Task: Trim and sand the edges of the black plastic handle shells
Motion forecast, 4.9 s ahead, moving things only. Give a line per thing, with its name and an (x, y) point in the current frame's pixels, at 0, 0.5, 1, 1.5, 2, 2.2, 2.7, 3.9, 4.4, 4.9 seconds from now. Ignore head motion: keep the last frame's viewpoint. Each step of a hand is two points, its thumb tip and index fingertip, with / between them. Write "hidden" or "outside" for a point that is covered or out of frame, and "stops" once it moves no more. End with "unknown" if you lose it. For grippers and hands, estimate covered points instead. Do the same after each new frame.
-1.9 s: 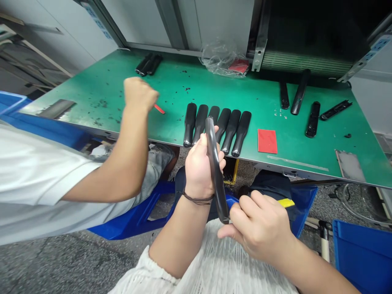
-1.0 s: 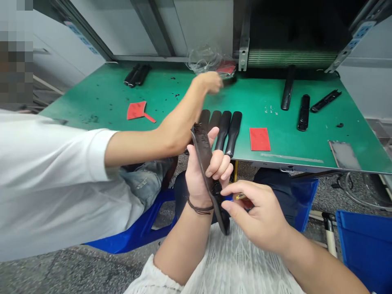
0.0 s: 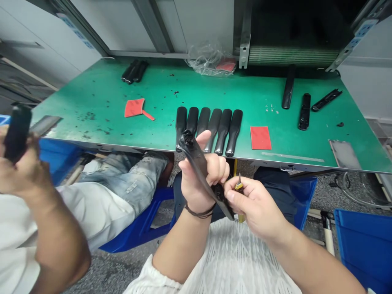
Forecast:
black plastic handle shell: (205, 174) (190, 168) (209, 178) (197, 171) (189, 169) (186, 169) (199, 178) (228, 213) (230, 206) (244, 211)
yellow utility knife: (240, 200) (259, 202) (255, 219) (250, 183) (252, 207) (245, 187) (252, 211) (265, 195) (280, 197) (280, 187)
left hand: (182, 159)/(208, 136) (153, 139)/(173, 135) (183, 138)/(201, 137) (166, 141)/(184, 139) (154, 144)/(172, 142) (149, 145)/(166, 144) (164, 153)/(141, 142) (229, 203)/(227, 213) (223, 192)/(229, 208) (241, 195)/(247, 207)
right hand: (225, 191)/(230, 198) (244, 202)/(241, 195) (237, 227)/(242, 239) (241, 183)/(242, 187) (231, 202)/(232, 209) (234, 187)/(237, 185) (226, 214)/(232, 220) (224, 241)/(247, 224) (225, 231)/(246, 213) (251, 200)/(253, 205)

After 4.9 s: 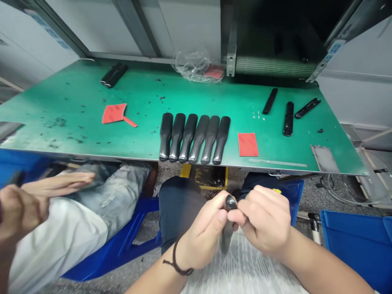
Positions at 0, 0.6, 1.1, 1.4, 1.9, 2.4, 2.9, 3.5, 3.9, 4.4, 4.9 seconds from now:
black plastic handle shell: (228, 225) (222, 235) (221, 234) (220, 238) (221, 241) (217, 231) (217, 224) (216, 222) (214, 214) (205, 192) (201, 187)
yellow utility knife: (263, 198) (265, 188) (270, 191) (274, 194) (270, 198) (261, 209) (260, 213) (257, 216) (257, 217) (255, 220) (262, 223)
left hand: (225, 208)/(232, 219) (224, 206)/(229, 221) (221, 204)/(231, 219) (219, 199)/(228, 216) (218, 191)/(227, 209) (208, 179)/(220, 197) (203, 176)/(215, 192) (202, 169)/(214, 184) (200, 157)/(212, 176) (186, 139)/(202, 155) (172, 140)/(190, 152)
right hand: (234, 214)/(237, 217) (220, 233)/(244, 209) (218, 222)/(244, 209) (221, 220)/(240, 203) (219, 224)/(237, 208) (207, 257)/(232, 224) (210, 249)/(232, 228) (208, 249)/(231, 231) (207, 253)/(232, 236) (203, 272)/(229, 241) (207, 253)/(230, 239)

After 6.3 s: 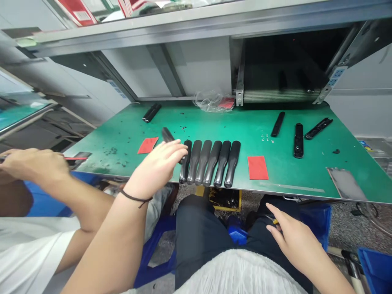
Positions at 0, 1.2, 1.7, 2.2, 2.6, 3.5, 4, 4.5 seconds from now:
black plastic handle shell: (173, 144) (244, 163) stops
black plastic handle shell: (306, 82) (306, 82) (312, 77) (351, 149) (257, 237) (227, 232) (205, 232) (219, 239)
yellow utility knife: (275, 221) (332, 146) (336, 95) outside (285, 237) (267, 262) (248, 207) (270, 194)
left hand: (175, 159)/(190, 156) (231, 184)/(252, 181) unknown
right hand: (272, 224)/(266, 206) (293, 136)/(299, 131) (304, 94)/(312, 88) outside (269, 223)/(265, 215) (257, 247)/(249, 244) (246, 209)/(240, 208) (223, 222)/(243, 206)

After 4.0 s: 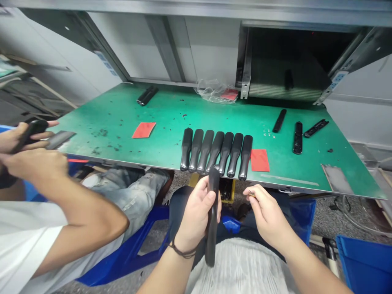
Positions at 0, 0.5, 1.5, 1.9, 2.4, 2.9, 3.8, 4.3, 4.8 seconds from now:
black plastic handle shell: (212, 216) (227, 223) (215, 204) (205, 200) (196, 204) (199, 205) (189, 211) (185, 208) (224, 217)
yellow utility knife: (253, 195) (280, 181) (239, 220) (246, 226) (248, 247) (252, 250) (250, 254) (240, 196) (266, 183)
left hand: (214, 190)/(219, 181) (227, 194)/(235, 188) (206, 178)/(225, 175) (196, 182)/(212, 175) (193, 175)/(193, 166) (192, 176)/(192, 167) (177, 178)/(185, 179) (174, 179)/(188, 182) (224, 192)/(230, 204)
right hand: (251, 197)/(244, 196) (236, 205)/(251, 192) (223, 228)/(223, 235) (232, 222)/(228, 232) (232, 253)/(231, 244) (240, 266)/(227, 258) (235, 246)/(225, 249) (235, 195)/(233, 192) (237, 208)/(249, 198)

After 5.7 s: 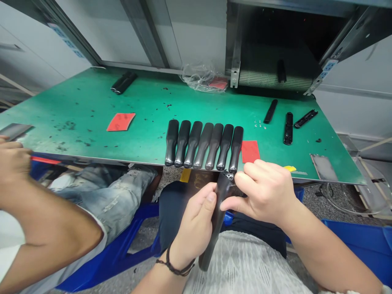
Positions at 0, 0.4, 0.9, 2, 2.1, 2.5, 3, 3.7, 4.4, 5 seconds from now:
black plastic handle shell: (216, 219) (218, 220) (219, 221) (211, 210) (210, 211) (211, 210) (208, 203) (201, 188) (194, 187) (183, 183)
yellow utility knife: (271, 171) (270, 175) (266, 182) (253, 198) (252, 198) (255, 199) (251, 206) (251, 215) (255, 214) (262, 208)
left hand: (214, 190)/(221, 206) (216, 189)/(227, 198) (218, 183)/(231, 192) (209, 166)/(214, 183) (210, 166)/(214, 183) (210, 162)/(214, 180) (205, 158)/(208, 177) (188, 151)/(198, 170) (175, 155)/(187, 162) (162, 156)/(171, 163)
right hand: (218, 201)/(245, 190) (221, 198)/(244, 192) (218, 208)/(240, 196) (203, 238)/(227, 215) (203, 241)/(227, 215) (204, 239)/(226, 214) (205, 248)/(227, 221) (200, 262)/(227, 235) (205, 247)/(224, 229) (240, 200)/(224, 179)

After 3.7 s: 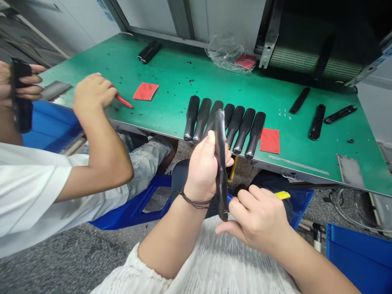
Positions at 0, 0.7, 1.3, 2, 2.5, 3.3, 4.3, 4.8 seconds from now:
black plastic handle shell: (222, 165) (213, 163) (202, 158) (213, 167) (222, 203) (226, 208) (239, 194) (233, 213)
yellow utility knife: (268, 201) (272, 201) (274, 199) (252, 204) (256, 204) (265, 196) (282, 191) (269, 179)
left hand: (214, 125)/(221, 146) (197, 129)/(210, 137) (185, 129)/(194, 137) (184, 143)/(173, 134) (221, 186)/(220, 202) (225, 188)/(222, 205) (235, 181)/(237, 201) (237, 184)/(241, 197)
right hand: (215, 230)/(239, 214) (221, 219)/(237, 208) (251, 187)/(238, 164) (231, 200)/(232, 204) (249, 205)/(237, 205) (222, 231)/(243, 217) (237, 197)/(251, 201) (247, 191)/(253, 182)

